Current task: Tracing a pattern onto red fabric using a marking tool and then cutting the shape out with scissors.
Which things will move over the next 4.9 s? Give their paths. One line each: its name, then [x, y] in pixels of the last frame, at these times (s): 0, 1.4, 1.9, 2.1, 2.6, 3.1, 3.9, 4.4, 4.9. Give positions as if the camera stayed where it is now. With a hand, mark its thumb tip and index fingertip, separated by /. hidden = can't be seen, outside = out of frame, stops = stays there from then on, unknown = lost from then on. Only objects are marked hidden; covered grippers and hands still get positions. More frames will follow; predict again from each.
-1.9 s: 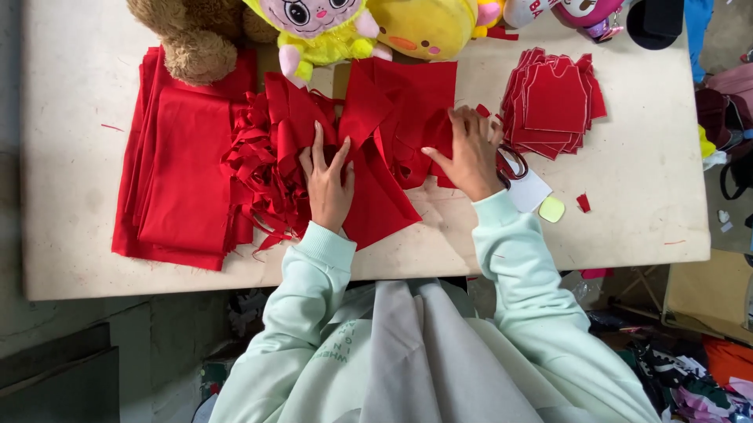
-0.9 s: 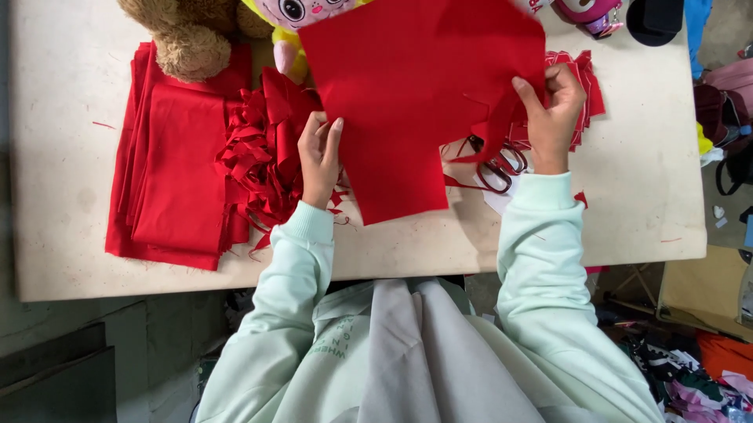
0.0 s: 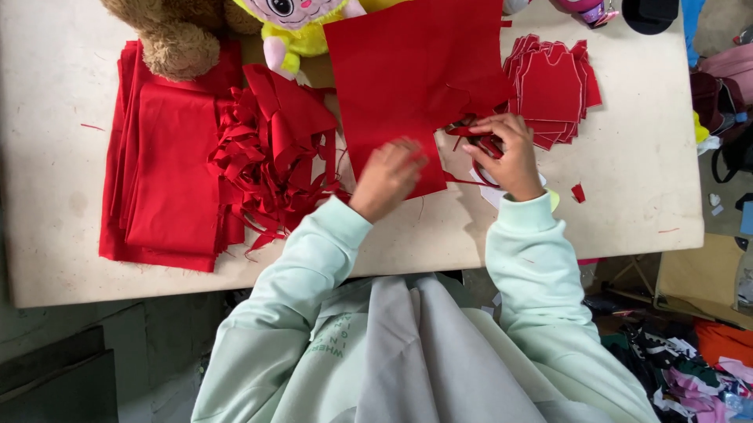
white paper pattern template: [494, 192] [494, 192] [464, 206] [466, 211] [483, 179] [416, 153] [390, 167] [394, 170] [395, 171]
left hand: [421, 172]/[424, 163] [450, 224]/[448, 192] [453, 227]/[456, 179] [450, 226]/[451, 178] [424, 165]/[431, 136] [428, 220]/[429, 212] [381, 168]/[364, 115] [386, 183]/[364, 114] [387, 190]/[365, 114]
right hand: [463, 151]/[471, 132] [486, 169]/[489, 138] [491, 170]/[496, 141] [480, 179]/[487, 159] [498, 172]/[501, 159] [440, 167]/[427, 168] [393, 146]/[391, 134] [412, 176]/[413, 147] [414, 184]/[414, 148]

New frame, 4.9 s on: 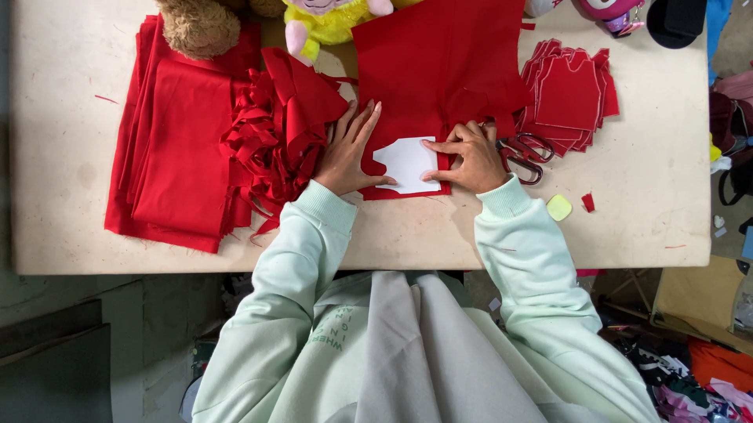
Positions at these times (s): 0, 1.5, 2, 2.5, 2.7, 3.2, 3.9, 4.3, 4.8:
yellow tailor's chalk: [559, 208] [532, 203] [443, 166] [442, 162] [441, 160] [438, 132] [431, 129] [427, 129] [408, 129]
left hand: [396, 184]/[381, 105] [394, 185]/[383, 108] [396, 185]/[385, 110] [408, 172]/[417, 161] [407, 167]/[418, 154] [412, 164]/[421, 151] [411, 159]/[419, 144] [411, 158]/[416, 142] [414, 175]/[433, 155]
right hand: [424, 180]/[427, 144] [531, 208]/[536, 199] [442, 166]/[444, 165] [443, 162]/[446, 163] [442, 159]/[446, 159] [439, 137]/[439, 130] [432, 134]/[432, 127] [430, 135]/[428, 127] [412, 136]/[409, 128]

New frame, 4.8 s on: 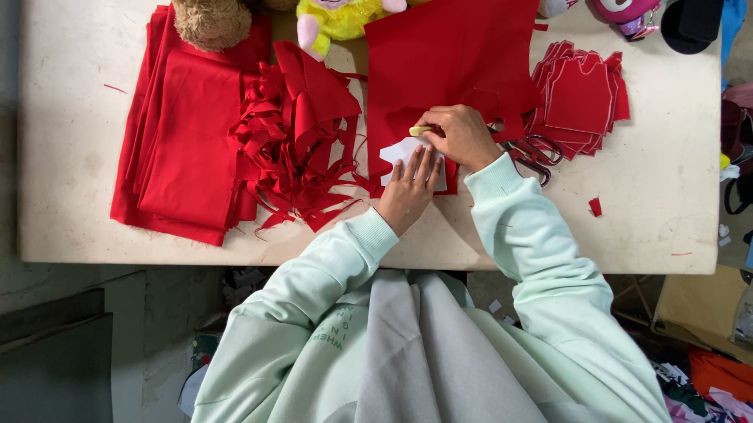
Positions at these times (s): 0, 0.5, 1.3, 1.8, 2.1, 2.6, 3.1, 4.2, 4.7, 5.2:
yellow tailor's chalk: [420, 130] [413, 124] [443, 131] [436, 124] [417, 128] [407, 133] [384, 140] [378, 142] stops
left hand: [423, 176]/[442, 157] [420, 177]/[442, 159] [417, 162]/[431, 142] [415, 160]/[431, 141] [413, 159]/[429, 140] [415, 162]/[434, 146] [418, 183]/[439, 162] stops
right hand: [423, 137]/[420, 128] [414, 132]/[413, 122] [445, 135]/[443, 131] [437, 129]/[433, 118] [424, 134]/[422, 124] [413, 134]/[411, 131] [392, 141]/[392, 139] [384, 145]/[380, 142] stops

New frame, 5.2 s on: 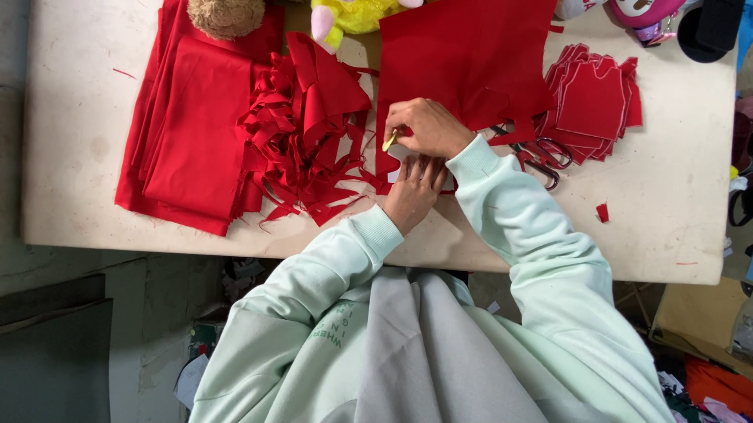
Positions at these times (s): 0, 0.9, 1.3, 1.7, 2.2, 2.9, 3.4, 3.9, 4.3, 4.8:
yellow tailor's chalk: [389, 141] [388, 144] [387, 139] [388, 144] [388, 140] [458, 123] [457, 125] [461, 140] [462, 163] [465, 130]
left hand: [427, 182]/[446, 166] [431, 184]/[445, 165] [430, 182]/[446, 163] [429, 184]/[446, 164] [431, 180]/[445, 161] [407, 153]/[431, 140] [417, 154]/[427, 145] [430, 174]/[438, 160] [432, 175]/[443, 157] [424, 172]/[439, 158]
right hand: [392, 141]/[392, 140] [394, 136]/[387, 145] [395, 134]/[386, 139] [396, 138]/[389, 144] [394, 135]/[393, 135] [459, 124]/[453, 108] [456, 127]/[451, 114] [459, 143]/[464, 133] [459, 167]/[465, 159] [464, 132]/[465, 116]

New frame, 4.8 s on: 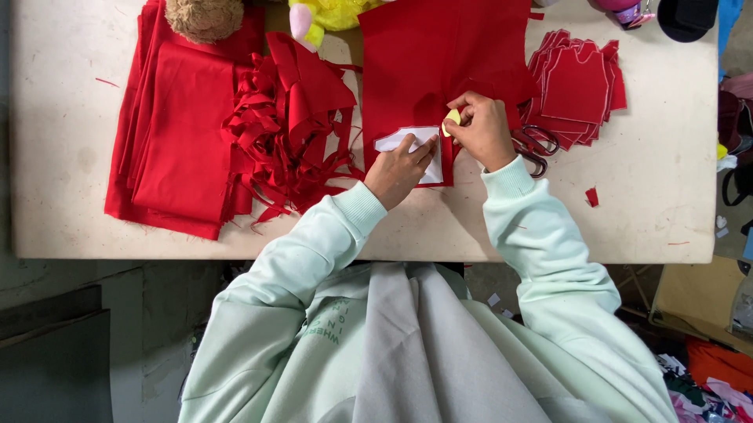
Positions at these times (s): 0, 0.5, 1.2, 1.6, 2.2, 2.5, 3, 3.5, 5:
yellow tailor's chalk: [451, 121] [448, 131] [452, 170] [450, 163] [448, 174] [448, 180] [447, 181] [424, 182] [411, 185]
right hand: [450, 123]/[450, 107] [446, 131]/[448, 116] [449, 171]/[447, 159] [449, 164]/[448, 151] [451, 178]/[449, 174] [453, 186]/[449, 181] [452, 187]/[448, 183] [428, 188]/[426, 184] [414, 190]/[412, 186]

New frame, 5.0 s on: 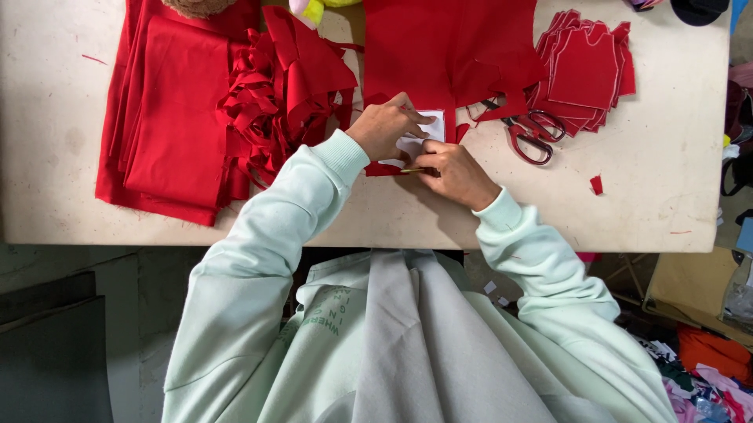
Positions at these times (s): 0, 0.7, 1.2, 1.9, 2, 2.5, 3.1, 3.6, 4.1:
yellow tailor's chalk: [413, 170] [411, 169] [394, 165] [396, 165] [412, 162] [459, 122] [383, 149] stops
left hand: [406, 158]/[426, 138] [404, 150]/[424, 133] [400, 141]/[428, 123] [397, 142]/[422, 128] [402, 151]/[424, 134] [435, 178]/[443, 133] [455, 192]/[439, 153] [456, 190]/[437, 160] [458, 195]/[444, 150]
right hand: [415, 175]/[413, 172] [409, 172]/[412, 169] [393, 169]/[392, 166] [397, 167]/[397, 163] [413, 164]/[413, 157] [461, 125]/[462, 117] [388, 144]/[381, 149] [383, 147]/[373, 153] [384, 145]/[373, 150]

